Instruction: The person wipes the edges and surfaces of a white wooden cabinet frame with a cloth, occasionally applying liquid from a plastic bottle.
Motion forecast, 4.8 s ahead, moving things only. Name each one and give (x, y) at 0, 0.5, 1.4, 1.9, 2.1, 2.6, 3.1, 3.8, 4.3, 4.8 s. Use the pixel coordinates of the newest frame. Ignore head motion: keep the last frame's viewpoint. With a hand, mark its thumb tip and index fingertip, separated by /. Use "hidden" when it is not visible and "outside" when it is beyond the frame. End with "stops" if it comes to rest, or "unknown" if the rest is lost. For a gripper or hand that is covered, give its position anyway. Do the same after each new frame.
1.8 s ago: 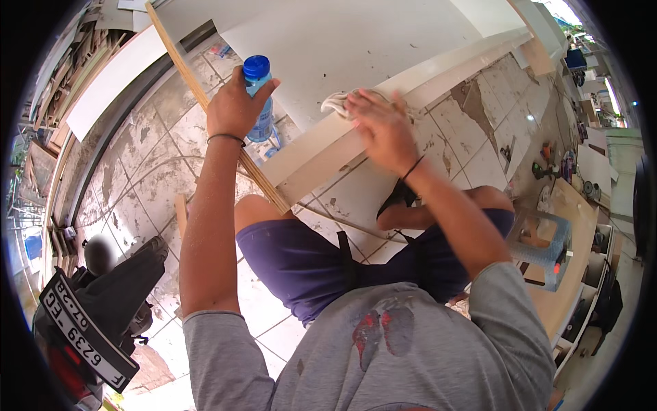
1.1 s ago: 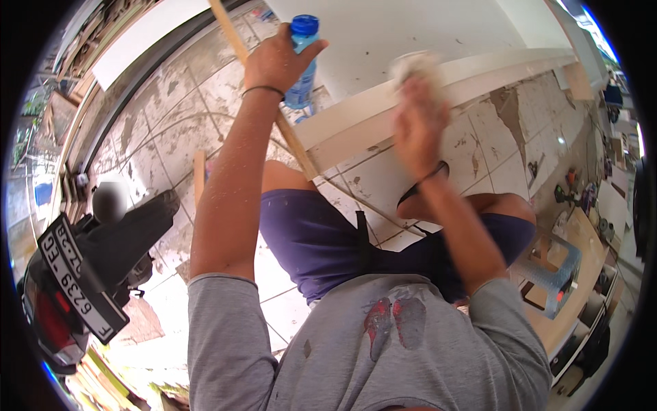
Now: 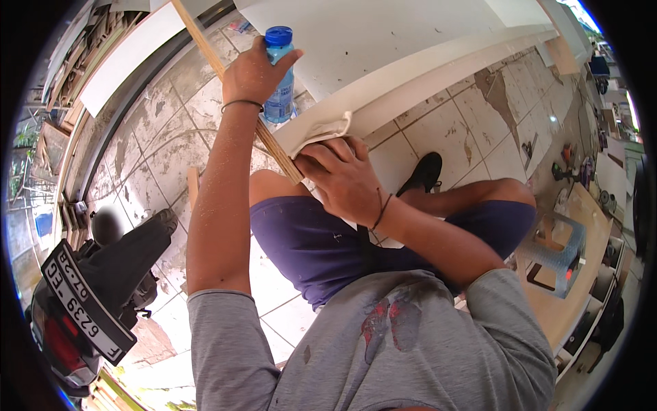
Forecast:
off-white cloth rag: (326, 134) (358, 133) (323, 145) (318, 150) hidden hidden hidden (362, 142) (441, 92) (345, 139)
left hand: (303, 54)/(266, 49) (310, 55)/(273, 49) (306, 53)/(269, 47) (298, 53)/(263, 46) (304, 54)/(266, 48) (301, 52)/(264, 45) (302, 52)/(266, 46) (298, 52)/(263, 47) (289, 56)/(255, 53) (289, 58)/(256, 51)
right hand: (320, 178)/(302, 164) (318, 178)/(299, 161) (317, 162)/(313, 152) (310, 183)/(304, 176) (305, 175)/(300, 167) (314, 182)/(307, 176) (319, 190)/(312, 185) (377, 121)/(368, 115) (361, 107)/(368, 73) (292, 204)/(276, 158)

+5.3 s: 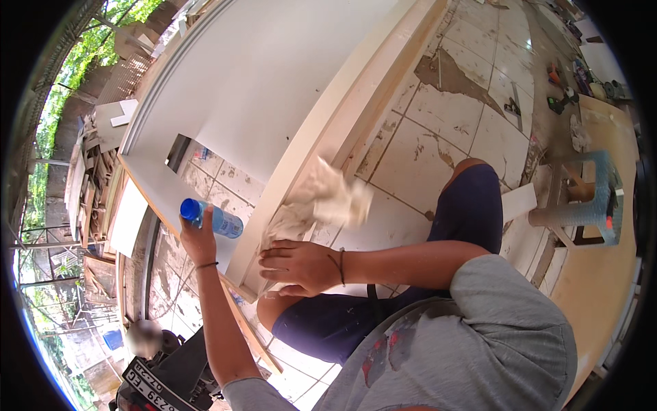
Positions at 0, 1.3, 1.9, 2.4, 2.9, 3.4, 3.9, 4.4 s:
blue plastic bottle: (216, 220) (229, 213) (228, 216) (233, 218) (226, 228) stops
off-white cloth rag: (313, 206) (424, 35) (336, 120) (399, 35) (386, 49) (374, 91) (358, 98) (383, 80)
left hand: (209, 205)/(193, 205) (235, 199)/(218, 213) (231, 199)/(217, 217) (230, 204)/(211, 218) (221, 214)/(204, 224) stops
right hand: (284, 292)/(264, 274) (380, 41)/(371, 35) (306, 191)/(286, 163) (376, 43)/(377, 26) (356, 82)/(354, 61) (354, 128)/(338, 118) (363, 103)/(355, 104) (365, 108)/(357, 105)

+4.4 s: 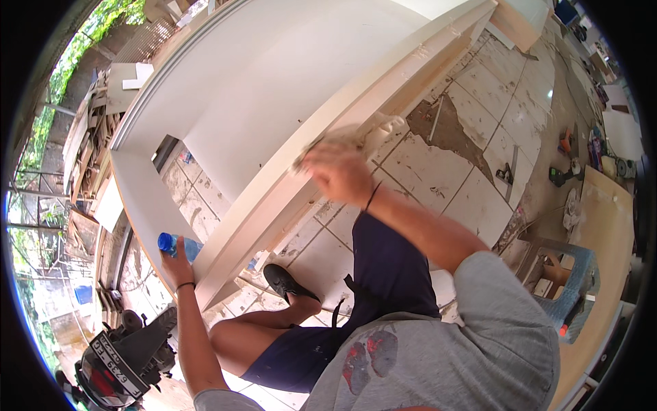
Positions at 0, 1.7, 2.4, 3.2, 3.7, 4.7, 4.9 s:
blue plastic bottle: (182, 248) (195, 269) (198, 272) (196, 270) stops
off-white cloth rag: (341, 143) (421, 71) (397, 79) (393, 84) (410, 59) (420, 48) (428, 39)
left hand: (181, 236)/(168, 238) (185, 258)/(176, 260) (186, 262)/(178, 266) (187, 260)/(177, 264) stops
right hand: (314, 172)/(307, 167) (423, 80)/(419, 77) (397, 93)/(393, 80) (399, 100)/(387, 85) (418, 81)/(408, 65) (419, 63)/(402, 51) (431, 57)/(414, 43)

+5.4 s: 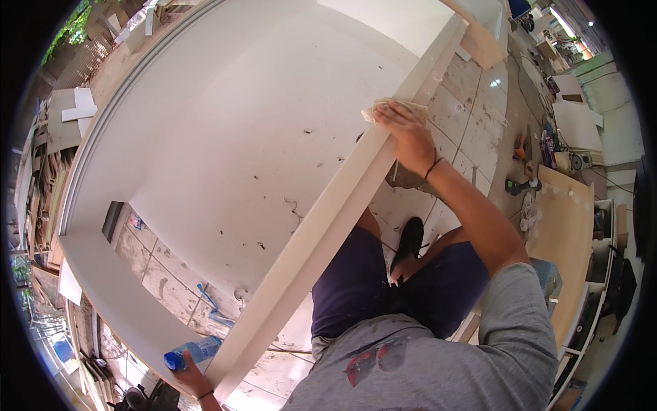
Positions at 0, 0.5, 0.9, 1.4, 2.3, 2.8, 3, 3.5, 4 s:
blue plastic bottle: (193, 352) (195, 351) (195, 352) (189, 350) (314, 176) (318, 151) (317, 153) (300, 149) (316, 148)
off-white cloth rag: (392, 109) (403, 89) (391, 102) (368, 160) (389, 170) (393, 170) (393, 166) (385, 117) (391, 102)
left hand: (183, 349)/(172, 350) (184, 347)/(172, 348) (184, 348)/(172, 348) (181, 345)/(172, 345) (347, 176)/(353, 143) (357, 163)/(367, 146) (354, 164)/(364, 143) (317, 148)/(293, 128) (333, 149)/(310, 130)
right hand: (404, 118)/(384, 100) (412, 112)/(394, 94) (393, 126)/(378, 107) (371, 188)/(350, 166) (405, 166)/(397, 161) (408, 166)/(398, 155) (410, 161)/(401, 151) (370, 134)/(373, 112) (382, 121)/(386, 101)

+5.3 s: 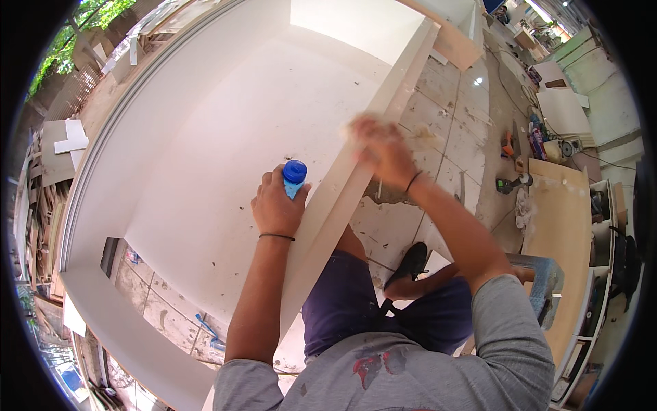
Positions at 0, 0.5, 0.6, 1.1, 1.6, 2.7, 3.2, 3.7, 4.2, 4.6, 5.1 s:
blue plastic bottle: hidden (294, 186) (291, 187) (294, 185) (291, 187) (293, 187) (292, 186) (290, 187) (286, 188) (281, 185) (280, 161)
off-white cloth rag: (363, 129) (378, 113) (368, 137) (376, 114) (360, 134) (363, 133) (376, 120) (364, 130) (358, 136) (354, 136) (379, 118)
right hand: (354, 163)/(356, 135) (377, 131)/(378, 115) (368, 149)/(367, 130) (368, 137)/(374, 120) (351, 148)/(364, 128) (367, 140)/(367, 129) (370, 134)/(368, 126) (368, 139)/(364, 134) (371, 140)/(364, 135) (366, 141)/(356, 131) (376, 119)/(368, 113)

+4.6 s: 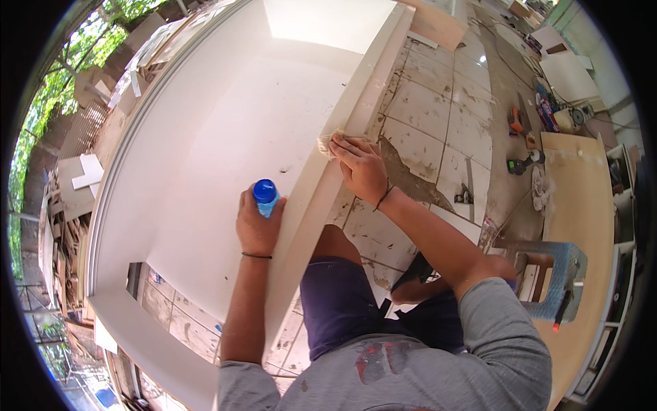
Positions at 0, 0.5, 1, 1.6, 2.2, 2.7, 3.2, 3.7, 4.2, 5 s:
blue plastic bottle: (267, 201) (266, 178) (261, 189) (260, 192) (262, 192) (264, 191) stops
off-white cloth rag: (333, 143) (359, 118) (346, 123) (365, 111) (374, 89) (381, 70) (387, 52) (376, 76) (371, 99) (366, 114)
left hand: (282, 198)/(260, 184) (283, 172)/(256, 172) (274, 180)/(255, 190) (274, 184)/(250, 190) (274, 183)/(252, 191) (276, 182)/(254, 188) (280, 182)/(259, 187) stops
right hand: (346, 146)/(334, 137) (356, 120)/(346, 116) (347, 140)/(335, 136) (365, 106)/(351, 100) (376, 86)/(363, 77) (377, 76)/(368, 66) (361, 73)/(359, 58) (351, 109)/(344, 90) (371, 122)/(363, 114) (354, 139)/(351, 132)

